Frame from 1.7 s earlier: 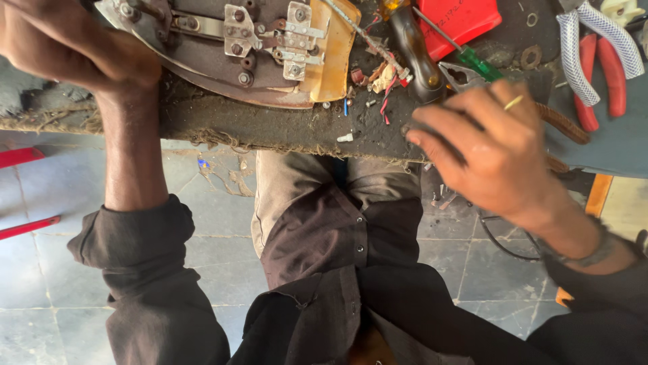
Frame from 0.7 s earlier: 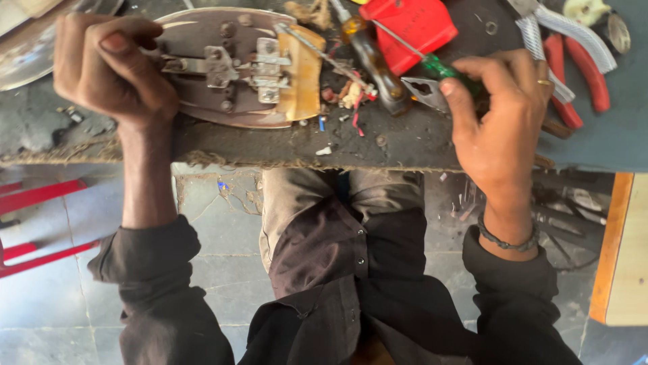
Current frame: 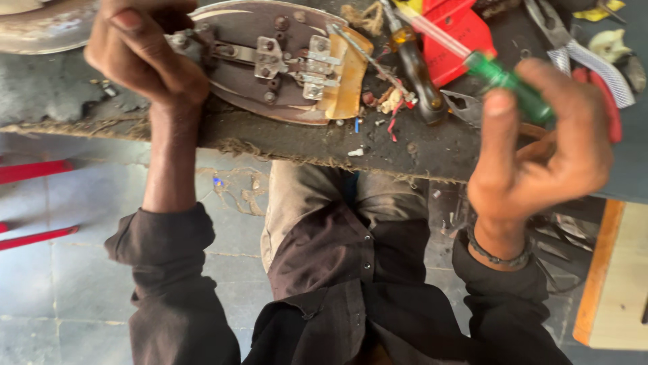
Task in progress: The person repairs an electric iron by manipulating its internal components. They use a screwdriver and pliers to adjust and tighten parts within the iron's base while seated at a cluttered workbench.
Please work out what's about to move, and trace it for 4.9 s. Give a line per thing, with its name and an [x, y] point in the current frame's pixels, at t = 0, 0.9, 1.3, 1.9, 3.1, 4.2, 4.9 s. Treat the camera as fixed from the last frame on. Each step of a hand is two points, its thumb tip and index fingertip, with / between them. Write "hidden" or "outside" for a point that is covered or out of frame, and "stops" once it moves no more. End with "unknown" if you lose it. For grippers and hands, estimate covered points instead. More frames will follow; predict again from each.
iron soleplate with thermostat assembly: [269, 63] [264, 48] [251, 63] [252, 47] [239, 71] [267, 45] [309, 9]
small green-handled screwdriver: [478, 63] [506, 67] stops
brown-handled combination pliers: [511, 130] [511, 130] [528, 132] [590, 77] outside [209, 31] [187, 21]
left hand: [124, 24]/[179, 2] outside outside/[181, 4] outside outside [233, 7]/[215, 1] outside
right hand: [500, 94]/[527, 78] [515, 168]/[557, 110] [558, 181]/[604, 121] [603, 17]/outside [196, 65]/outside [224, 63]/outside [223, 54]/outside

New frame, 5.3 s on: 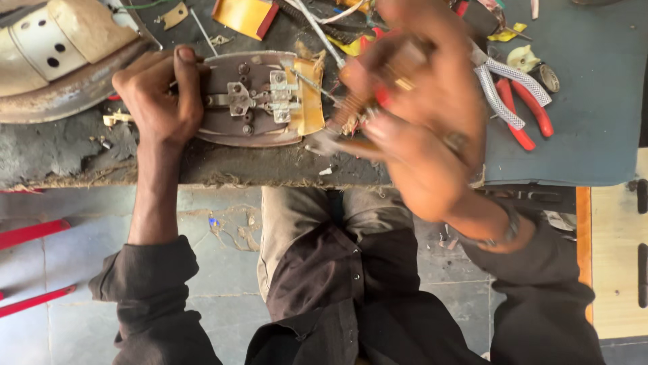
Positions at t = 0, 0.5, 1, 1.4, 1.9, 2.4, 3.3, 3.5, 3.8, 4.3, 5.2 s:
iron soleplate with thermostat assembly: [241, 99] [247, 108] [253, 107] [254, 107] [253, 111] [248, 109] [245, 111] [245, 112] [246, 112] stops
brown-handled combination pliers: [375, 127] [515, 189] [490, 183] [473, 175] [471, 190] [275, 229] [231, 201] [230, 202] [228, 201] [232, 201] [234, 204]
left hand: [177, 51]/[198, 66] [190, 62]/[207, 70] [205, 65]/[211, 70] [206, 68]/[214, 72] [209, 63]/[215, 69] [200, 64]/[202, 74] [196, 66]/[203, 79] [194, 69]/[203, 80] [195, 69]/[205, 80] [193, 73]/[207, 85] [200, 71]/[205, 91]
right hand: [384, 136]/[394, 51] outside/[635, 183] [594, 186]/[568, 173] [509, 179]/[512, 164] [459, 202]/[504, 177] [285, 269]/[270, 267] [218, 241]/[193, 226] [215, 235]/[185, 233] [214, 232]/[183, 235] [224, 221]/[182, 237] [226, 231]/[185, 233]

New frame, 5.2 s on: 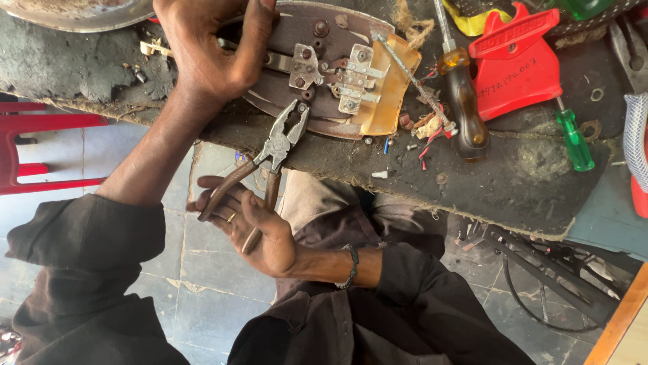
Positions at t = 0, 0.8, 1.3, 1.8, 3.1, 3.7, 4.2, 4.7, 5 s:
iron soleplate with thermostat assembly: [308, 69] [307, 85] [307, 80] [304, 85] [308, 91] [307, 104] [304, 103] [309, 103] [309, 106]
brown-handled combination pliers: [263, 170] [283, 193] [286, 190] [256, 175] [308, 195] [565, 251] [621, 221] outside [644, 205]
left hand: outside/[256, 22] outside/[267, 21] outside/[266, 18] outside/[257, 22] outside/[256, 27] [251, 76]/[235, 75] [294, 141]/[287, 122] [303, 131]/[292, 126] [302, 129]/[287, 133]
right hand: [249, 202]/[205, 189] [273, 246]/[249, 236] [281, 244]/[241, 233] [229, 220]/[196, 193] [312, 249]/[274, 242] [497, 289]/[498, 267] [582, 262]/outside outside [616, 236]/outside

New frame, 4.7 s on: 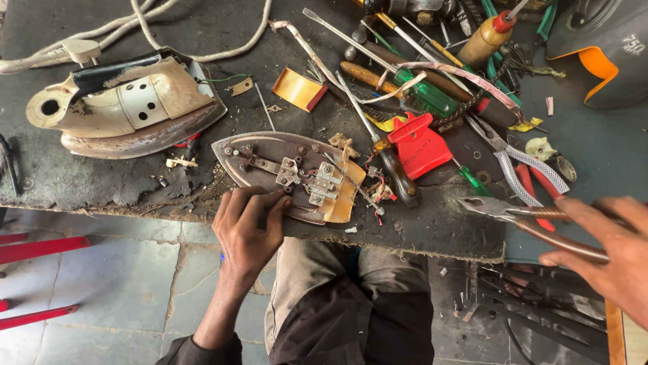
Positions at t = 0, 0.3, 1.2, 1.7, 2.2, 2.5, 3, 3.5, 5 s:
brown-handled combination pliers: [526, 218] [496, 202] [501, 176] [504, 164] [398, 91] [266, 100] [180, 117] [168, 93] [169, 101]
left hand: [284, 198]/[276, 195] [282, 197]/[272, 200] [280, 196]/[275, 194] [239, 127]/[220, 98] [248, 132]/[250, 117] [198, 131]/[210, 112] [188, 135]/[195, 112] [197, 131]/[209, 120] [340, 194]/[311, 158]
right hand: [546, 257]/[564, 199] [493, 225]/[531, 185] [563, 135]/[565, 131] [542, 120]/[543, 111] [451, 51]/[459, 46] [265, 50]/[246, 61] [125, 81]/[119, 84] [124, 102]/[152, 111] [126, 108]/[123, 107]

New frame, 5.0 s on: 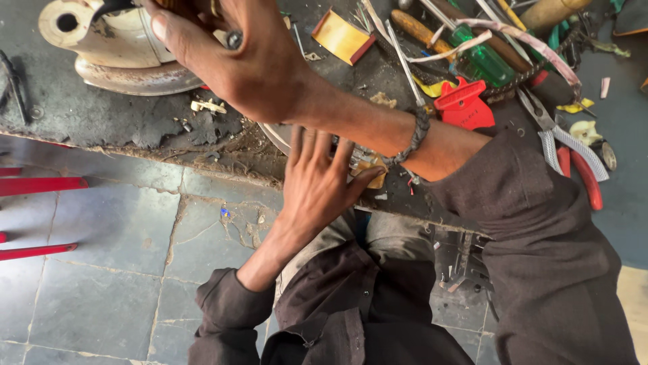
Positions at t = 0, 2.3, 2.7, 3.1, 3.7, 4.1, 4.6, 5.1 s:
iron soleplate with thermostat assembly: [322, 142] [321, 140] [320, 136] [320, 139] [318, 125] stops
brown-handled combination pliers: [218, 28] hidden [223, 37] [231, 38] [210, 71] [236, 49] [233, 62] [229, 73]
right hand: [167, 28]/[160, 27] [175, 48]/[177, 41] [182, 52]/[218, 64] [204, 54]/[218, 56] [193, 73]/[163, 80] [197, 68]/[212, 69] unknown

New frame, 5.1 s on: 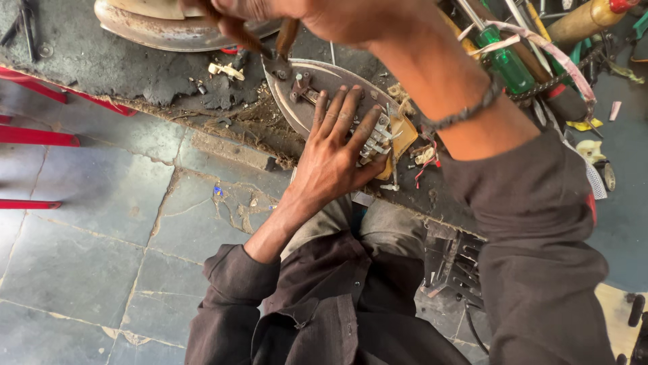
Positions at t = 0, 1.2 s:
brown-handled combination pliers: [263, 39] outside
right hand: [237, 8]/[231, 20] outside

